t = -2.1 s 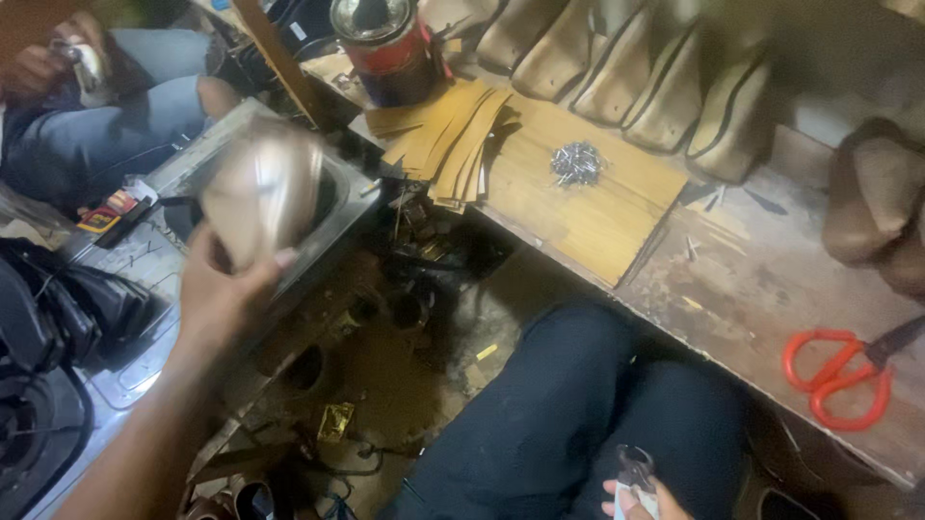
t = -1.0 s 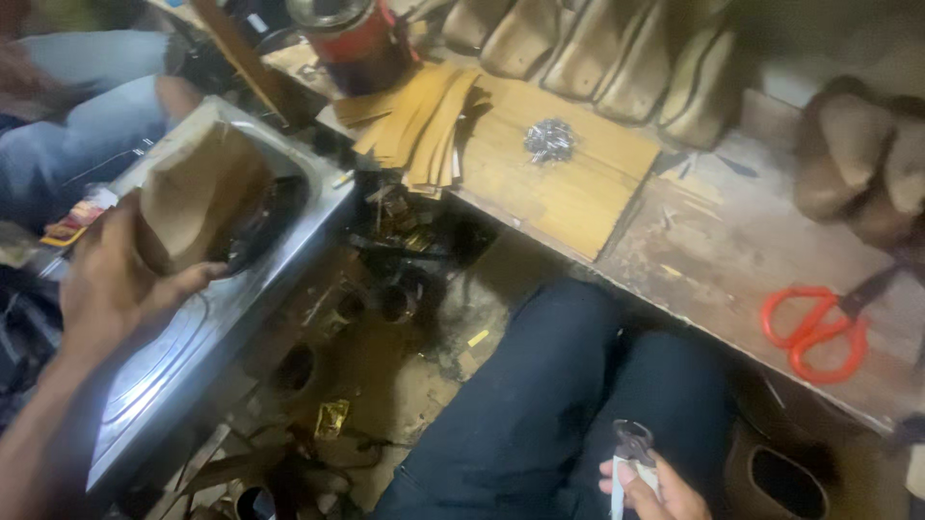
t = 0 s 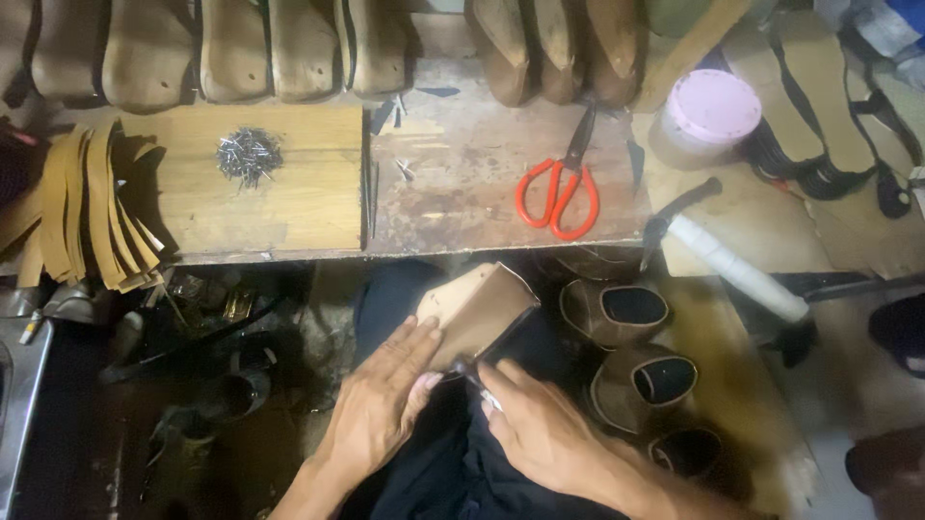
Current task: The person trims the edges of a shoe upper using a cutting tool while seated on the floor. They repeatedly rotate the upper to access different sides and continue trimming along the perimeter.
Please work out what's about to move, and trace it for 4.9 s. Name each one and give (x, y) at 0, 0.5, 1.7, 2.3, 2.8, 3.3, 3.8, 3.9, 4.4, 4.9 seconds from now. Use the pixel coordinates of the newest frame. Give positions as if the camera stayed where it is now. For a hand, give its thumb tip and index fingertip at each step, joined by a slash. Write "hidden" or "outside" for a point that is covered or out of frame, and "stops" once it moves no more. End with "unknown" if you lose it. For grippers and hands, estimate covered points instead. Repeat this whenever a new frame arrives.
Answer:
metal pincers with white handles: (481, 386) (484, 374) (527, 354) (529, 326) (529, 328) (517, 337) (517, 348) (541, 373) (475, 346) (471, 381)
left hand: (431, 378)/(433, 330) (448, 356)/(458, 313) (466, 351)/(482, 296) (489, 320)/(489, 273) (480, 324)/(476, 272) (435, 334)/(442, 303) (443, 353)/(440, 298) (442, 360)/(439, 297) (429, 356)/(429, 285) (419, 363)/(428, 288)
right hand: (493, 413)/(481, 374) (491, 396)/(481, 363) (529, 369)/(519, 358) (546, 360)/(543, 319) (532, 352)/(535, 344) (516, 351)/(525, 352) (514, 362)/(522, 358) (511, 367)/(512, 361) (479, 367)/(488, 359) (461, 376)/(477, 369)

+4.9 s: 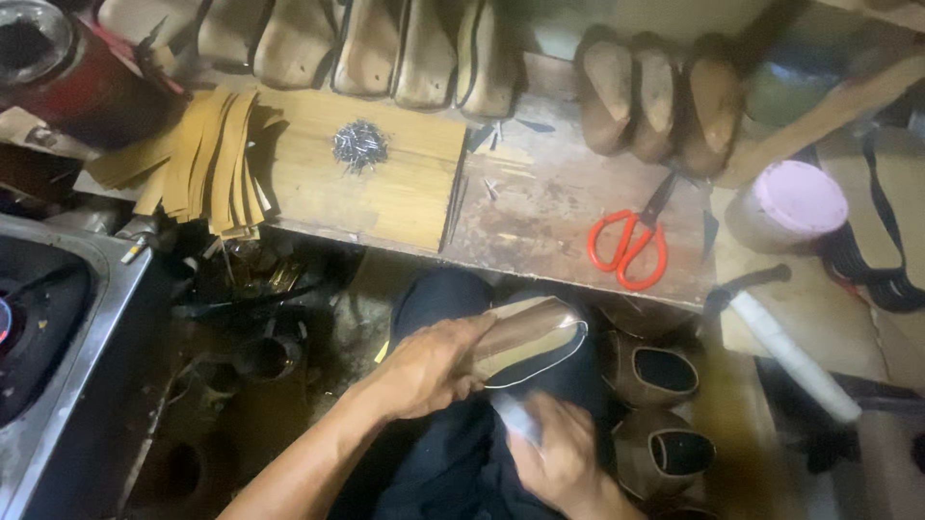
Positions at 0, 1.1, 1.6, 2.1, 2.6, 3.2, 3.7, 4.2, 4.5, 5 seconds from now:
brown shoe upper on wooden last: (517, 342) (517, 358) (519, 363) (524, 356) (529, 361) (528, 359) (528, 359) (530, 357) (517, 349) (504, 344)
metal pincers with white handles: (513, 415) (510, 429) (516, 433) (509, 416) (549, 429) (550, 402) (549, 399) (607, 421) (566, 375) (553, 375)
left hand: (463, 384)/(488, 314) (455, 407)/(475, 356) (462, 410)/(490, 361) (493, 382)/(505, 334) (485, 392)/(510, 348) (510, 382)/(531, 330) (503, 377)/(524, 316) (502, 373)/(526, 310) (471, 371)/(478, 318) (430, 357)/(442, 328)
right hand: (505, 407)/(520, 404) (514, 448)/(506, 426) (520, 455)/(525, 415) (513, 440)/(521, 407) (546, 433)/(537, 412) (565, 437)/(564, 392) (555, 416)/(567, 413) (571, 406)/(575, 399) (557, 385)/(563, 391) (550, 401)/(560, 403)

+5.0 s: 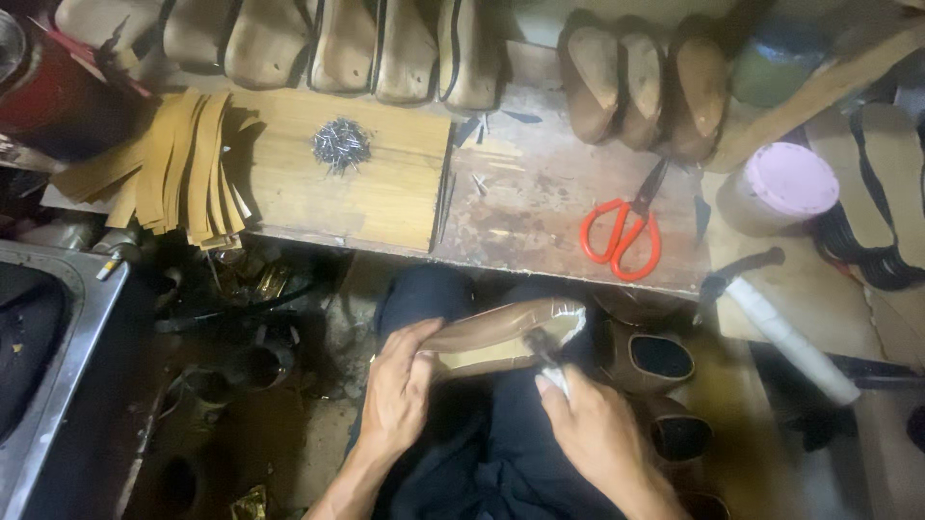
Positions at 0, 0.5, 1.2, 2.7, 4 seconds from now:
brown shoe upper on wooden last: (499, 338) (499, 339) (496, 436) (532, 471) (530, 477)
metal pincers with white handles: (549, 367) (521, 384) (604, 419) (588, 426) (563, 435)
left hand: (424, 355)/(436, 325) (424, 357)/(437, 326) (479, 404)/(495, 344) (554, 411)/(564, 361) (552, 400)/(558, 368)
right hand: (548, 393)/(558, 394) (523, 401)/(529, 386) (585, 427)/(581, 398) (611, 466)/(594, 394) (563, 472)/(579, 402)

